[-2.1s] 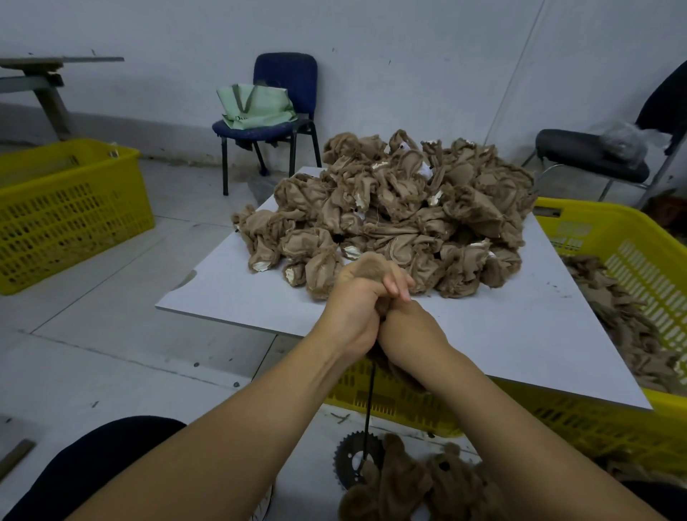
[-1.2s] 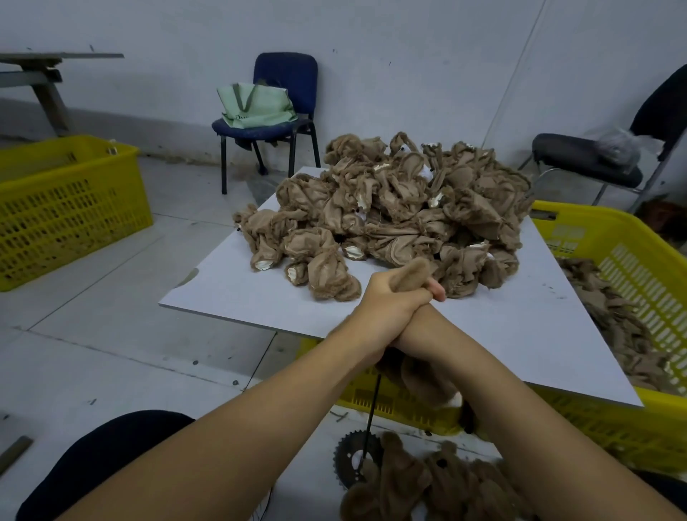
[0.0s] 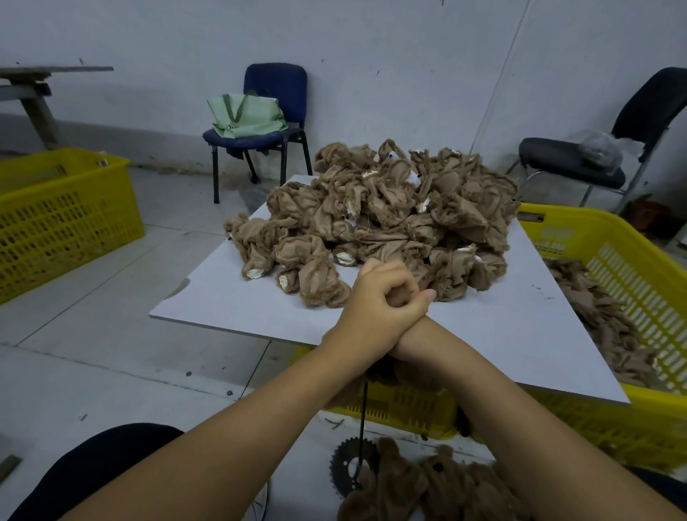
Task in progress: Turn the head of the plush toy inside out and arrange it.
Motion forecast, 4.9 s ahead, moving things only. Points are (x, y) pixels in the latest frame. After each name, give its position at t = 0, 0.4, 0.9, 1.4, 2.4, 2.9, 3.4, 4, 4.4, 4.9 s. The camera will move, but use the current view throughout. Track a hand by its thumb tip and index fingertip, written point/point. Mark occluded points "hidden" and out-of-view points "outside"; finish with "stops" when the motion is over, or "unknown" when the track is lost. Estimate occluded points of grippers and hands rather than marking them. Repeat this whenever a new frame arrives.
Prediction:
brown plush toy skin: (392, 360) (389, 365) (388, 373) (386, 379) (378, 380) (381, 381) (383, 383) (364, 373) (368, 369) (355, 344)
left hand: (432, 291)/(414, 303) (427, 290)/(408, 309) (423, 294)/(392, 313) (424, 298)/(404, 319) (418, 287)/(393, 310) unknown

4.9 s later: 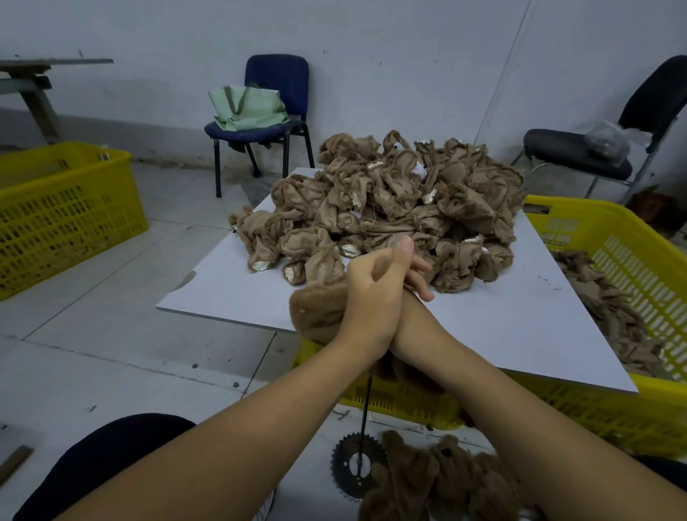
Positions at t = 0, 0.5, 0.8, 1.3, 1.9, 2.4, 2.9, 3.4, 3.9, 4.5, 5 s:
brown plush toy skin: (365, 333) (372, 337) (385, 366) (390, 369) (398, 367) (403, 374) (396, 348) (392, 356) (388, 362) (426, 295) (431, 287)
left hand: (405, 241)/(424, 274) (402, 252)/(423, 280) (416, 277)/(428, 310) (432, 288)/(439, 330) (458, 282)/(460, 313) (445, 283)/(443, 301) (418, 285)/(406, 290) (389, 312)/(391, 327) (367, 342)/(361, 342) (373, 253)/(386, 243) (410, 277)/(414, 256)

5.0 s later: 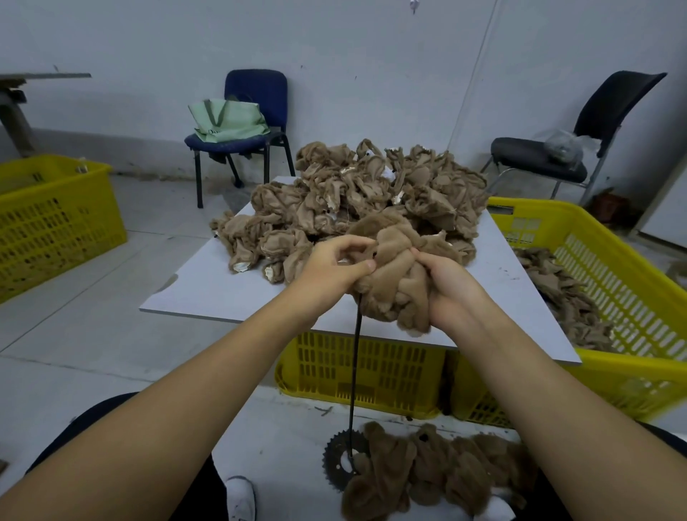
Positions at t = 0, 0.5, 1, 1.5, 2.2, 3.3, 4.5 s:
brown plush toy skin: (393, 273) (382, 228) (385, 255) (396, 254) (371, 285) (356, 295) (360, 310)
left hand: (372, 264)/(377, 246) (344, 244)/(366, 220) (347, 261)/(357, 260) (359, 277)/(368, 277) (362, 311)/(364, 295) (363, 307)/(344, 279) (348, 313)/(370, 286)
right hand: (405, 250)/(386, 253) (374, 259)/(379, 250) (367, 299)/(370, 279) (362, 300)/(367, 276) (394, 291)/(382, 306) (378, 302)/(382, 306) (370, 313)/(362, 316)

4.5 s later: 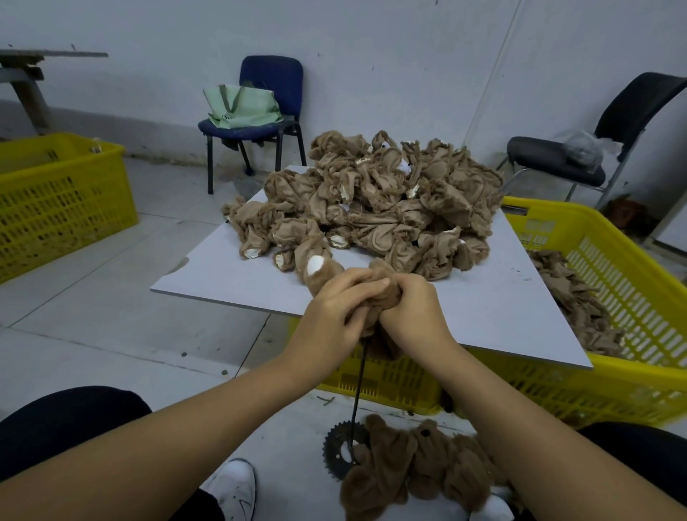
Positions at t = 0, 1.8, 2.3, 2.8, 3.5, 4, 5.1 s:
left hand: (361, 303)/(385, 277) (390, 299)/(392, 294) (385, 301)/(394, 284) (396, 283)/(390, 282) (378, 283)/(384, 280) (375, 274)/(397, 271) (367, 297)/(380, 286)
right hand: (382, 305)/(375, 306) (362, 320)/(367, 291) unknown

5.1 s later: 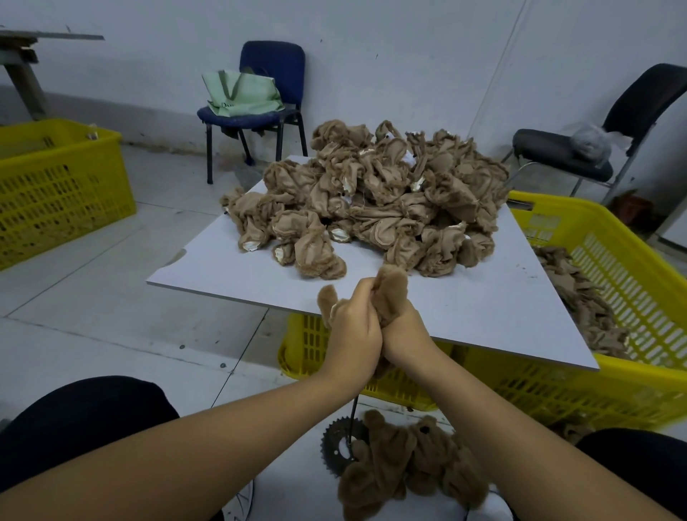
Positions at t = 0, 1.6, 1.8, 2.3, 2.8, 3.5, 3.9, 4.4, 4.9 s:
brown plush toy skin: (382, 306) (377, 287) (389, 306) (380, 314) (380, 325) (384, 332) (392, 337) (380, 338) (376, 342)
left hand: (370, 295)/(384, 284) (389, 273)/(392, 273) (382, 295)/(399, 278) (378, 270)/(384, 295) (343, 344)/(375, 346) (385, 295)/(384, 282) (391, 309)/(392, 284) (379, 256)/(379, 259) (374, 268)/(379, 271)
right hand: (366, 301)/(365, 321) (373, 296)/(369, 303) (394, 279)/(384, 270) (333, 276)/(340, 266) (347, 278)/(343, 298) (358, 269)/(348, 278) (364, 268)/(346, 285) (365, 283)/(348, 280) (366, 295)/(356, 290)

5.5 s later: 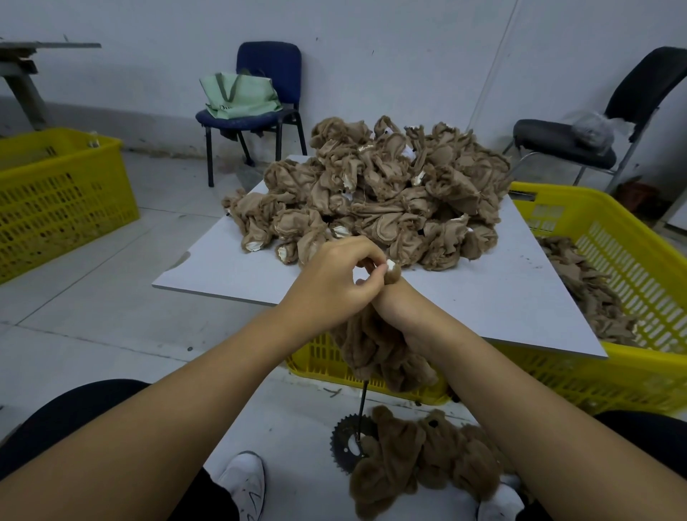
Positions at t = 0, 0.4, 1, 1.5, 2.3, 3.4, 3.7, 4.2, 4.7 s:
brown plush toy skin: (379, 335) (379, 334) (379, 315) (386, 302) (402, 290) (386, 295) (386, 292) (390, 297) (382, 281)
left hand: (381, 264)/(384, 264) (373, 250)/(378, 258) (346, 241)/(343, 266) (368, 289)/(371, 284) (389, 272)/(368, 272) (389, 263)/(369, 267) (382, 299)/(384, 264) (377, 320)/(387, 288) (371, 254)/(373, 276)
right hand: (365, 282)/(354, 284) (358, 280)/(346, 277) (365, 249)/(349, 273) (406, 220)/(364, 256) (429, 226)/(415, 241) (400, 247)/(397, 268) (395, 248)/(398, 272) (385, 304)/(384, 281) (388, 265)/(378, 261)

